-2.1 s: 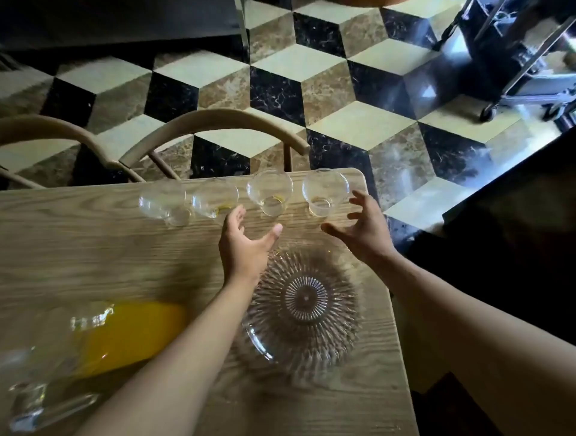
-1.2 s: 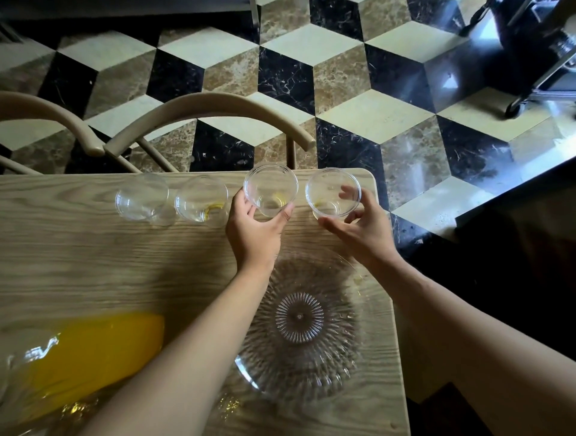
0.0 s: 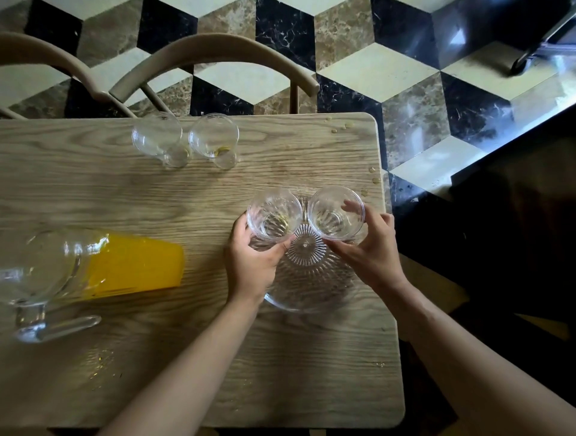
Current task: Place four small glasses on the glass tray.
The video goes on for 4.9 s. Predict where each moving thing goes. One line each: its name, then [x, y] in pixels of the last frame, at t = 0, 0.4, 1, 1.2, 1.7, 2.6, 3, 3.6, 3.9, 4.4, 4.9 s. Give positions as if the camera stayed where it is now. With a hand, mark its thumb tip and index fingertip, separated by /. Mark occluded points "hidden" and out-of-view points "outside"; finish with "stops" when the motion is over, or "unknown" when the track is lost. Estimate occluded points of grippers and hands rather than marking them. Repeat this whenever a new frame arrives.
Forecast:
small clear glass: [160, 139] [160, 139] [160, 139] [160, 139] [160, 139] [160, 139] [160, 139] [163, 140] [152, 135] [86, 69] [138, 61]
small clear glass: [215, 140] [215, 140] [215, 140] [215, 140] [215, 140] [215, 140] [215, 140] [216, 141] [218, 138] [207, 93] [309, 110]
left hand: [295, 240]/[264, 210] [295, 243]/[262, 213] [295, 252]/[244, 212] [297, 251]/[233, 210] [237, 194]/[148, 146] [135, 172]/[106, 115] [173, 183]/[151, 142] [184, 171]/[162, 135] [175, 167]/[154, 132] [134, 122]/[107, 66] [187, 134]/[135, 52]
right hand: [324, 240]/[344, 205] [323, 244]/[342, 207] [323, 253]/[366, 197] [328, 250]/[375, 187] [265, 192]/[307, 95] [249, 169]/[262, 112] [249, 178]/[251, 136] [218, 172]/[226, 132] [221, 169]/[227, 130] [213, 134]/[222, 79] [305, 166]/[323, 93]

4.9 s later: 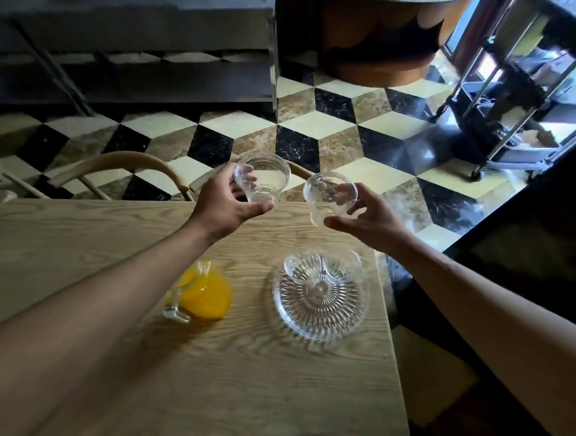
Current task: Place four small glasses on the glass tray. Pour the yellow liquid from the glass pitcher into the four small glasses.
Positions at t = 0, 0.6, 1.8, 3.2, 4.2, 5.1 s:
small clear glass: [262, 178] [293, 286] [306, 307] [304, 299] stops
small clear glass: [328, 198] [356, 280] [348, 304] stops
left hand: [273, 206]/[253, 173] [306, 304]/[281, 276] [311, 332]/[292, 292] [292, 351]/[249, 307] [180, 330]/[155, 296] [194, 314]/[207, 265]
right hand: [327, 221]/[334, 191] [347, 304]/[359, 271] [343, 328]/[353, 292] [328, 329]/[346, 273] [190, 327]/[198, 308] [179, 310]/[179, 309]

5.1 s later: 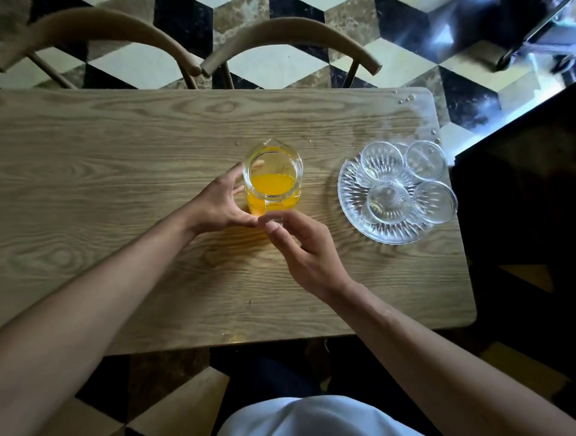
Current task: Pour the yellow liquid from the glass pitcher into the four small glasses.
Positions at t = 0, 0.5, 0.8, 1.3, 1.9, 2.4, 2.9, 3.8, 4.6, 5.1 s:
glass pitcher of yellow liquid: [273, 182] [272, 187] [284, 206] [418, 274] [575, 280] [557, 229] [529, 221] [512, 223] [518, 218] [514, 215]
left hand: [269, 225]/[265, 169] [278, 225]/[263, 177] [296, 247]/[271, 200] [419, 297]/[376, 269] [567, 313]/[494, 267] [523, 267]/[510, 237] [511, 258]/[479, 230] [524, 247]/[481, 233] [528, 224]/[492, 231] [529, 222]/[494, 224]
right hand: [272, 221]/[264, 221] [283, 214]/[275, 228] [308, 225]/[305, 242] [491, 288]/[465, 296] outside outside outside/[565, 218] [502, 188]/[536, 206] [493, 183]/[521, 198] [489, 183]/[522, 196]

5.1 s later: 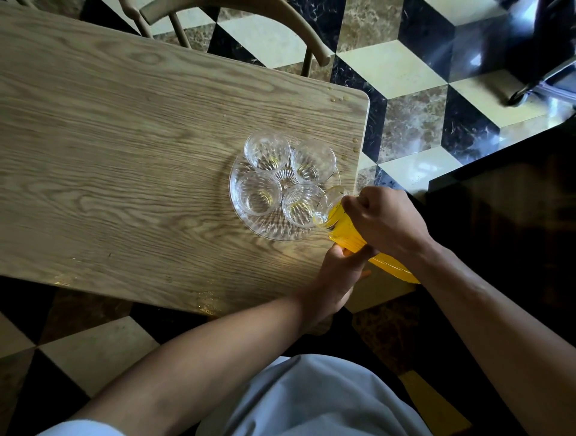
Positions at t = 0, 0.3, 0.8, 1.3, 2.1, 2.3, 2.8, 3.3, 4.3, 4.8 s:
glass pitcher of yellow liquid: [367, 236] [368, 236] [367, 236] [372, 236] [373, 235] [373, 235] [372, 236] [369, 235] [379, 204] [381, 190]
left hand: [383, 247]/[370, 244] [384, 248]/[372, 243] [398, 246]/[375, 239] [399, 240]/[371, 238] [397, 239]/[380, 237] [400, 242]/[384, 241] [400, 247]/[394, 250] [396, 247]/[376, 245] [398, 206]/[369, 215] [397, 193]/[381, 202]
right hand: [348, 196]/[372, 217] [345, 195]/[371, 215] [344, 193]/[369, 214] [347, 190]/[371, 212] [345, 187]/[367, 210] [344, 188]/[365, 209] [344, 189]/[365, 210] [344, 187]/[364, 210] [365, 154]/[387, 178] [361, 141]/[382, 161]

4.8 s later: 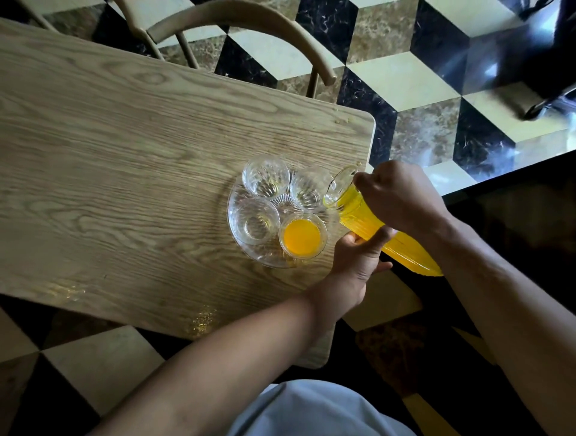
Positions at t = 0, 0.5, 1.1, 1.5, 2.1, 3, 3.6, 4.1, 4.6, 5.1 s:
glass pitcher of yellow liquid: [382, 224] [382, 220] [384, 220] [386, 220] [388, 222] [390, 220] [389, 218] [379, 209] [361, 196] [351, 190]
left hand: [398, 229]/[382, 234] [401, 224]/[380, 236] [408, 217]/[387, 232] [411, 216]/[393, 230] [411, 215]/[397, 231] [414, 213]/[400, 226] [410, 213]/[390, 226] [402, 207]/[375, 220] [382, 192]/[360, 205] [365, 183]/[355, 200]
right hand: [361, 174]/[383, 196] [354, 171]/[377, 188] [353, 170]/[375, 188] [352, 167]/[376, 186] [354, 166]/[377, 186] [356, 163]/[377, 183] [356, 162]/[380, 182] [353, 155]/[376, 179] [329, 140]/[353, 163] [313, 135]/[336, 156]

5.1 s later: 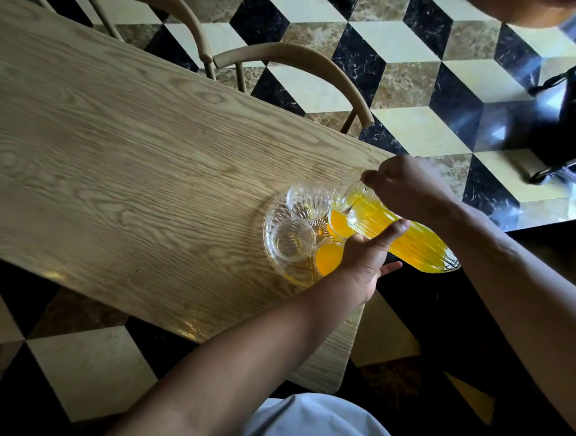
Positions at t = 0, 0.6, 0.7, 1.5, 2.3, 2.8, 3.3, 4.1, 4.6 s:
glass pitcher of yellow liquid: [394, 225] [388, 222] [386, 222] [373, 221] [371, 220] [373, 219] [378, 221] [367, 252] [360, 266]
left hand: [414, 221]/[391, 234] [404, 211]/[386, 231] [402, 210]/[383, 231] [388, 202]/[376, 225] [389, 199]/[379, 223] [393, 200]/[384, 224] [394, 211]/[377, 227] [399, 248]/[375, 254] [385, 262]/[365, 266]
right hand: [366, 171]/[383, 193] [353, 169]/[373, 186] [351, 169]/[371, 185] [338, 171]/[355, 184] [337, 169]/[353, 182] [339, 167]/[357, 179] [344, 162]/[365, 181] [333, 199]/[356, 216] [321, 215]/[345, 230]

